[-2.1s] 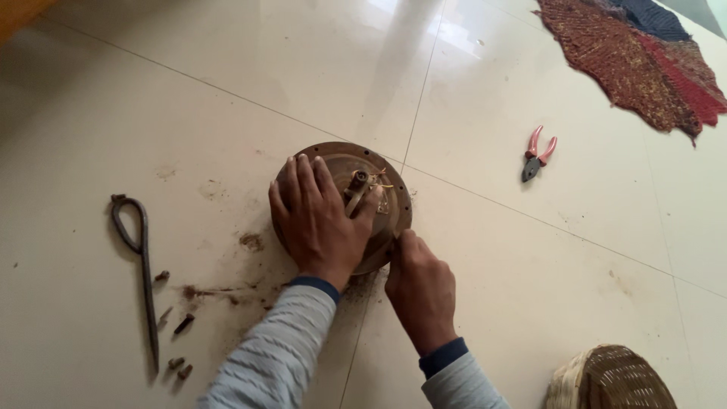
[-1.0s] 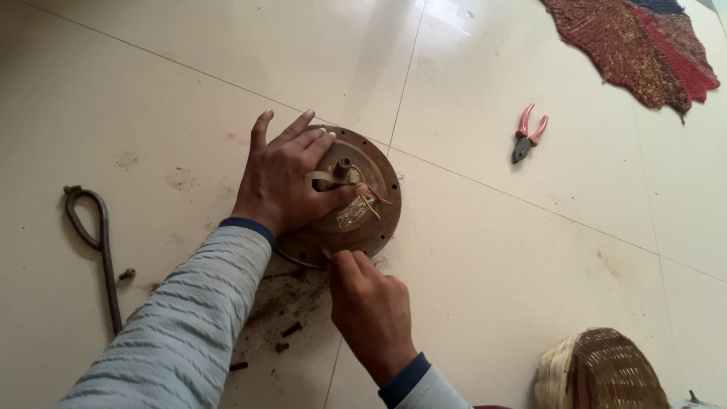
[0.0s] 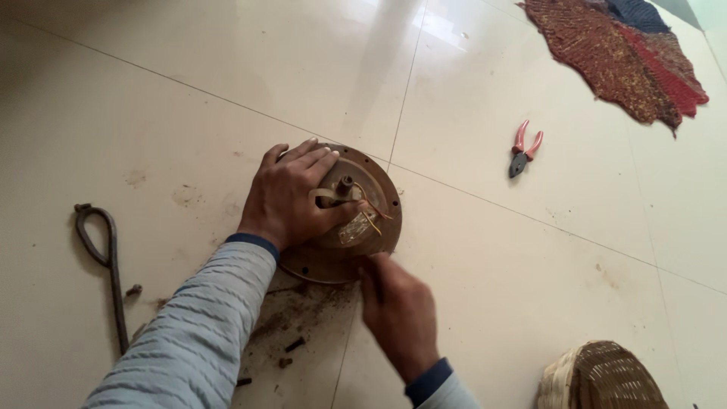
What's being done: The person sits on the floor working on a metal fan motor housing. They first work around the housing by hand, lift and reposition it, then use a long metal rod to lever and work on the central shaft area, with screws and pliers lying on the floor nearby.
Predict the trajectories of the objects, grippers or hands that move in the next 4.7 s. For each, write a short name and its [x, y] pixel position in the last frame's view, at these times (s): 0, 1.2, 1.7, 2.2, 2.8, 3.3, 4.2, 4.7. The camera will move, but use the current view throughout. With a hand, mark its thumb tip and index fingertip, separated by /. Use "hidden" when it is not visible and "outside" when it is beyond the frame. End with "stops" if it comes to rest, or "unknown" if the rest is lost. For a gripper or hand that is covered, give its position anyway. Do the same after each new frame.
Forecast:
round brown metal fan motor housing: [331, 212] [327, 216] [322, 213] [320, 213] [320, 212] [316, 208] [307, 208] [313, 205]
small dark brown sandpaper piece: [367, 265] [411, 204] [384, 203] [382, 210] [395, 197] [383, 218] [375, 208] [412, 231]
left hand: [361, 208]/[330, 157] [343, 223]/[328, 132] [352, 221]/[302, 163] [358, 199]/[314, 165] [334, 213]/[332, 155] [331, 197]/[314, 153] [342, 186]/[319, 156] [341, 183]/[320, 155]
right hand: [358, 274]/[361, 267] [404, 204]/[409, 200] [385, 205]/[389, 206] [383, 212]/[389, 211] [392, 201]/[395, 200] [379, 221]/[385, 221] [376, 209]/[379, 201] [405, 230]/[400, 231]

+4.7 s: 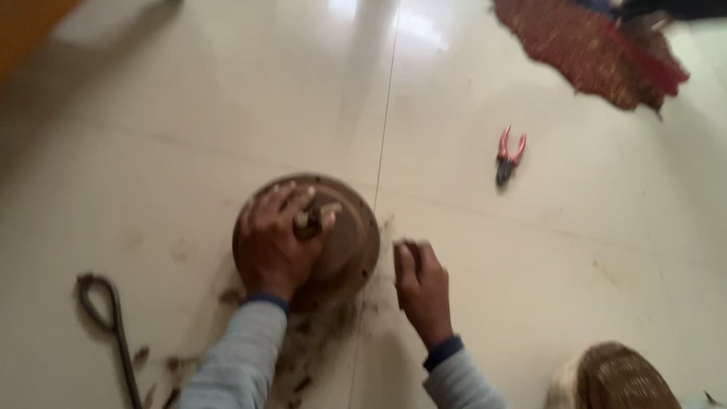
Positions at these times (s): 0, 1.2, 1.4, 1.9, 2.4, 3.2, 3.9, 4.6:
small dark brown sandpaper piece: [408, 251] [374, 270] [369, 262] [367, 237] [359, 278] [373, 256] [379, 232] [360, 266]
left hand: [332, 217]/[309, 192] [335, 218]/[321, 184] [329, 220]/[315, 189] [329, 217]/[313, 184] [331, 218]/[317, 184] [332, 218]/[321, 185] [332, 207]/[312, 179] [335, 208]/[318, 178]
right hand: [400, 251]/[396, 252] [384, 281]/[380, 268] [373, 265]/[370, 255] [373, 250]/[373, 247] [373, 269]/[370, 261] [375, 273]/[371, 268] [377, 239]/[381, 230] [372, 279]/[369, 266]

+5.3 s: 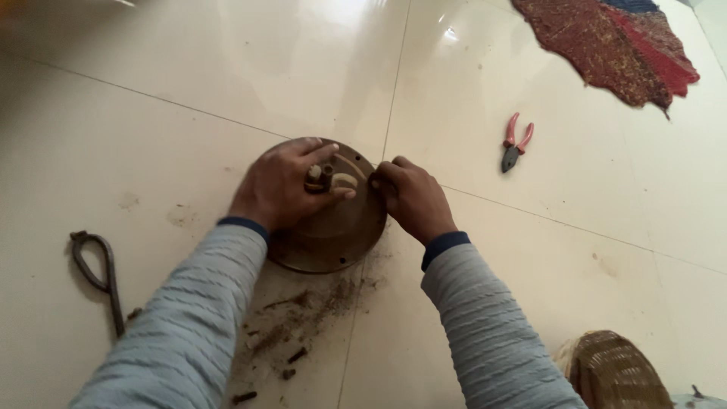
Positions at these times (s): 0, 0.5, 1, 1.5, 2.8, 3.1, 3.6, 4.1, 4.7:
small dark brown sandpaper piece: [378, 182] [367, 238] [382, 206] [385, 204] [381, 180] [378, 216] [380, 219] [382, 217] [383, 210]
left hand: [354, 194]/[334, 147] [337, 195]/[302, 141] [348, 182]/[313, 154] [344, 182]/[322, 153] [343, 179]/[325, 153] [343, 180]/[327, 153] stops
right hand: [379, 182]/[377, 178] [364, 237]/[370, 235] [384, 208]/[383, 207] [386, 201]/[385, 200] [380, 176]/[387, 180] [378, 210]/[383, 211] [381, 217]/[385, 213] [383, 215]/[385, 209] [384, 208]/[387, 209]

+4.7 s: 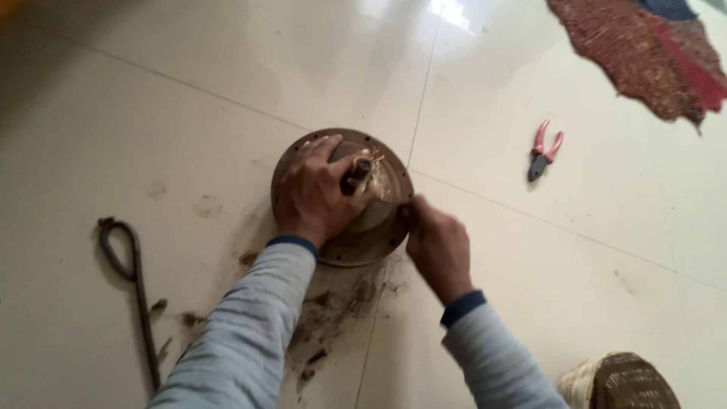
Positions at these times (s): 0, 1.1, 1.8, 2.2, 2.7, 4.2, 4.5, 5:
round brown metal fan motor housing: [343, 197] [347, 197] [350, 198] [349, 199] [345, 204] [364, 212] [365, 213] [360, 211]
small dark brown sandpaper piece: [407, 212] [398, 152] [436, 202] hidden hidden hidden hidden hidden
left hand: [371, 182]/[358, 152] [380, 184]/[363, 152] [380, 189]/[368, 154] [367, 202]/[340, 151] [271, 165]/[267, 183] [289, 159]/[288, 182] [286, 162]/[311, 180] [261, 136]/[312, 175]
right hand: [408, 211]/[410, 212] [398, 150]/[400, 148] [432, 198]/[433, 194] [426, 181]/[412, 176] [425, 164]/[403, 198] [454, 203]/[426, 194] [457, 203]/[434, 196] [459, 200]/[435, 195]

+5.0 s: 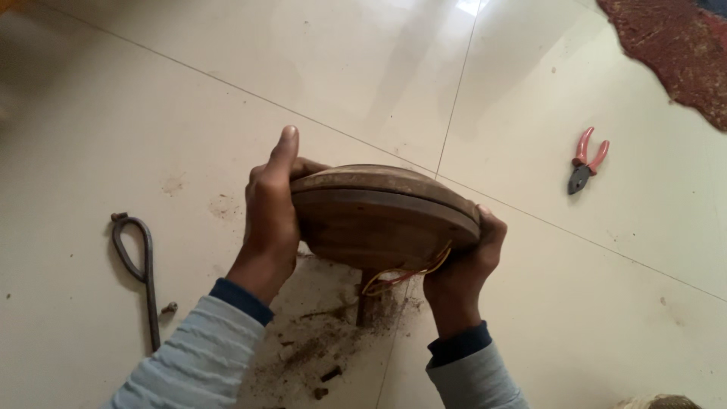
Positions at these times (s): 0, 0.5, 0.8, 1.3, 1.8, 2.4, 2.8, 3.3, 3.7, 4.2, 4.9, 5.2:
round brown metal fan motor housing: [384, 218] [388, 220] [391, 220] [394, 221] [399, 216] [404, 212] [401, 206] [399, 209] [398, 208] [405, 205] stops
left hand: [283, 135]/[335, 177] [292, 135]/[340, 175] [295, 136]/[342, 174] [307, 151]/[342, 177] [323, 151]/[350, 175] [377, 169]/[377, 173] [390, 171]/[379, 166] [402, 193]/[386, 167] [400, 191]/[385, 168] [405, 185]/[389, 162] [408, 182]/[393, 161] [411, 186]/[398, 166]
right hand: [492, 212]/[465, 205] [495, 214]/[468, 205] [497, 213]/[469, 206] [500, 212]/[470, 204] [501, 202]/[468, 195] [425, 181]/[493, 171] [359, 204]/[469, 150] [364, 227]/[456, 146] [366, 228]/[456, 137] [400, 201]/[474, 127] [384, 226]/[488, 126] [367, 241]/[482, 148]

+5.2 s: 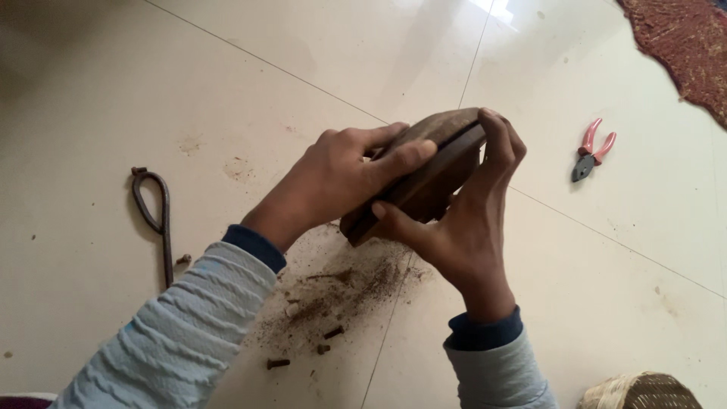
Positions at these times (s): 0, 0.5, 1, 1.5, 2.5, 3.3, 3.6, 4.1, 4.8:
round brown metal fan motor housing: [416, 176] [427, 184] [427, 185] [425, 185] [429, 170] [392, 196] [391, 201] [382, 202] [382, 201]
left hand: [422, 150]/[408, 139] [440, 166]/[409, 140] [441, 165]/[411, 141] [439, 165]/[411, 144] [399, 130]/[396, 127] [317, 126]/[331, 181] [339, 126]/[332, 193] [328, 136]/[318, 203] [432, 203]/[402, 152]
right hand: [375, 207]/[492, 117] [441, 185]/[512, 120] [427, 188]/[534, 114] [390, 205]/[505, 135] [494, 166]/[442, 150] [465, 184]/[437, 186] [459, 188]/[437, 192] [440, 188]/[438, 202] [497, 218]/[499, 219]

